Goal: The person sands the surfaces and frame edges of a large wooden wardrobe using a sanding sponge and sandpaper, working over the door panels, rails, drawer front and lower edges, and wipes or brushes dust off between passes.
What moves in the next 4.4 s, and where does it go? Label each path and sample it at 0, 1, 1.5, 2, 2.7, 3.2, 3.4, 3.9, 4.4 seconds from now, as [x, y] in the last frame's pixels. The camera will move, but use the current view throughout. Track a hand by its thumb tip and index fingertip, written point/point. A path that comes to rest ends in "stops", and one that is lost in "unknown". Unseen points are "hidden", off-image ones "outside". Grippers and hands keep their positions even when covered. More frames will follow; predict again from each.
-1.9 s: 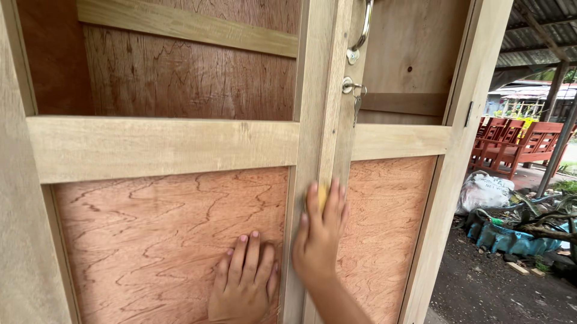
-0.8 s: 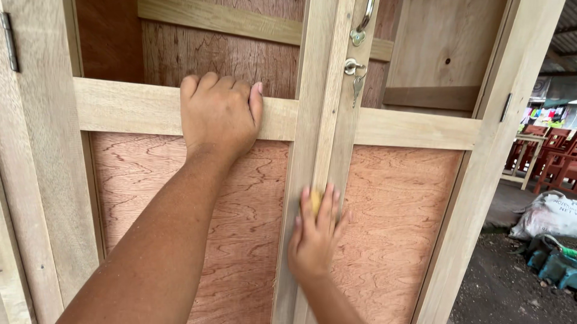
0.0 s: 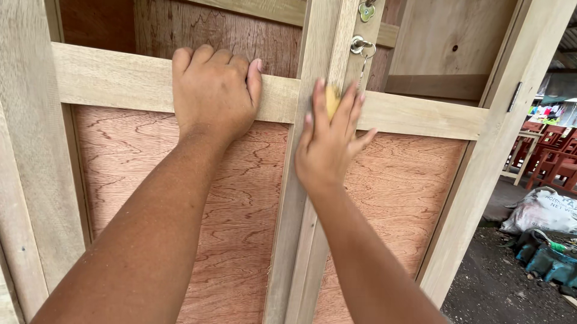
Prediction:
yellow and black sandpaper: [332, 104] [307, 226] [301, 259] [320, 154] [319, 211] outside outside outside outside
right hand: [313, 125]/[320, 94] [294, 223]/[296, 194] [288, 253]/[293, 225] [305, 168]/[311, 139] [304, 230]/[310, 204] [293, 276]/[303, 275] [293, 286]/[302, 282] outside outside

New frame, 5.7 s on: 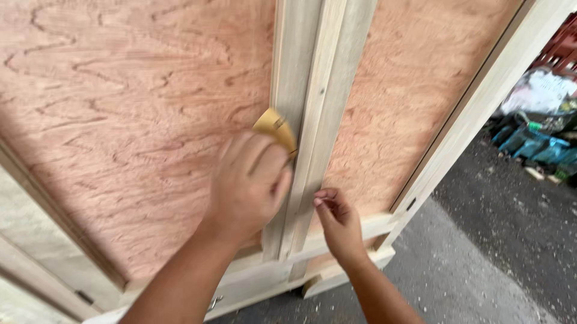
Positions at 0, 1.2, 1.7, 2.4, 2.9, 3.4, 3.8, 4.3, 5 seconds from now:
yellow and black sandpaper: [275, 132] [277, 156] [267, 256] [281, 256] [230, 282] [272, 268] [195, 288] [229, 255] [168, 275]
left hand: [281, 170]/[278, 162] [276, 170]/[297, 157] [265, 271]/[287, 256] [269, 271]/[288, 255] [228, 293]/[254, 272] [271, 280]/[289, 261] [193, 297]/[223, 278] [232, 263]/[247, 247] [213, 263]/[221, 251]
right hand: [315, 202]/[315, 197] [304, 257]/[304, 254] [309, 284]/[309, 280] [303, 293]/[302, 290] [305, 303]/[304, 301] [295, 315]/[295, 315] [291, 322]/[290, 323] [286, 317]/[284, 317] [278, 308]/[275, 308]

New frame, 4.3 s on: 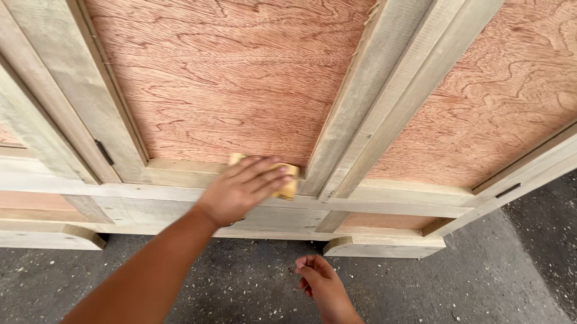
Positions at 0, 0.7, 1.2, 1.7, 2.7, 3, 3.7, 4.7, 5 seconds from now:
yellow and black sandpaper: [266, 176] [198, 171] [250, 177] [252, 177] [301, 178] [366, 98] [265, 163] [117, 23] outside
left hand: [264, 188]/[286, 176] [245, 180]/[257, 171] [286, 186]/[299, 178] [286, 178]/[289, 171] [316, 196]/[356, 186] [366, 118]/[410, 103] [275, 170]/[270, 161] [125, 40]/outside outside
right hand: [302, 267]/[300, 267] [296, 255]/[293, 253] [300, 240]/[297, 238] [311, 222]/[308, 219] [321, 228]/[317, 227] [319, 219]/[316, 219] [262, 170]/[252, 171] [263, 56]/outside [270, 95]/[262, 46]

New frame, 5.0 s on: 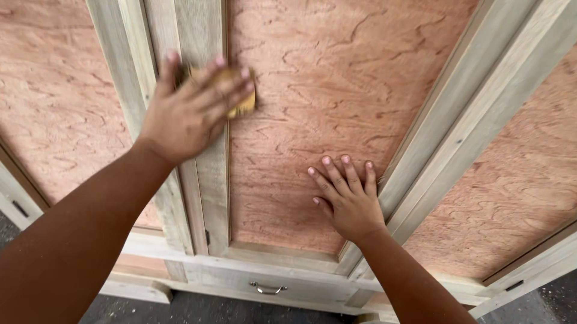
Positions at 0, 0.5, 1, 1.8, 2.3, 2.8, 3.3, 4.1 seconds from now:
yellow and black sandpaper: [224, 91] [217, 174] [218, 221] [209, 165] [210, 168] [213, 211] [235, 255] [197, 276]
left hand: [229, 114]/[254, 91] [203, 194]/[235, 187] [212, 236]/[239, 225] [208, 190]/[236, 184] [212, 193]/[238, 186] [215, 226]/[244, 215] [246, 262]/[264, 245] [186, 264]/[187, 266]
right hand: [315, 201]/[312, 170] [287, 250]/[278, 220] [261, 286]/[262, 247] [259, 292]/[266, 250] [260, 292]/[267, 249] [262, 293]/[267, 250] [283, 294]/[297, 258] [285, 272]/[260, 253]

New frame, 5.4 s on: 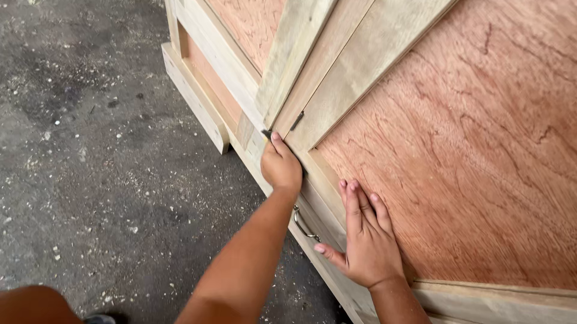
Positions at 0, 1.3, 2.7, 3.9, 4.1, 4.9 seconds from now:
yellow and black sandpaper: [278, 147] [290, 140] [316, 217] [331, 230] [268, 139] [283, 187]
left hand: [283, 141]/[295, 155] [303, 148]/[310, 164] [308, 183]/[312, 190] [315, 237]/[324, 235] [268, 157]/[273, 155] [277, 194]/[290, 196]
right hand: [314, 244]/[355, 182] [308, 251]/[356, 185] [304, 253]/[346, 188] [338, 301]/[359, 278] [331, 317]/[341, 302] outside

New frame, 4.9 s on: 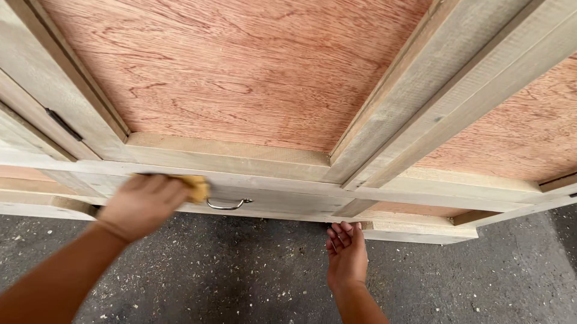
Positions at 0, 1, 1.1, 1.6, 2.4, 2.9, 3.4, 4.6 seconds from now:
yellow and black sandpaper: [180, 186] [204, 188] [261, 196] [246, 216] [237, 210] [247, 216] [284, 220] [318, 219]
left hand: [182, 197]/[196, 187] [199, 204]/[207, 192] [260, 209]/[265, 197] [254, 206]/[253, 208] [230, 200]/[237, 202] [238, 211]/[243, 211] [274, 217]/[276, 222] [312, 211]/[311, 215]
right hand: [360, 227]/[344, 226] [328, 218]/[309, 222] [331, 214]/[310, 217] [287, 228]/[273, 238] [257, 205]/[253, 205] [267, 214]/[262, 212] [304, 220]/[298, 218] [340, 214]/[333, 212]

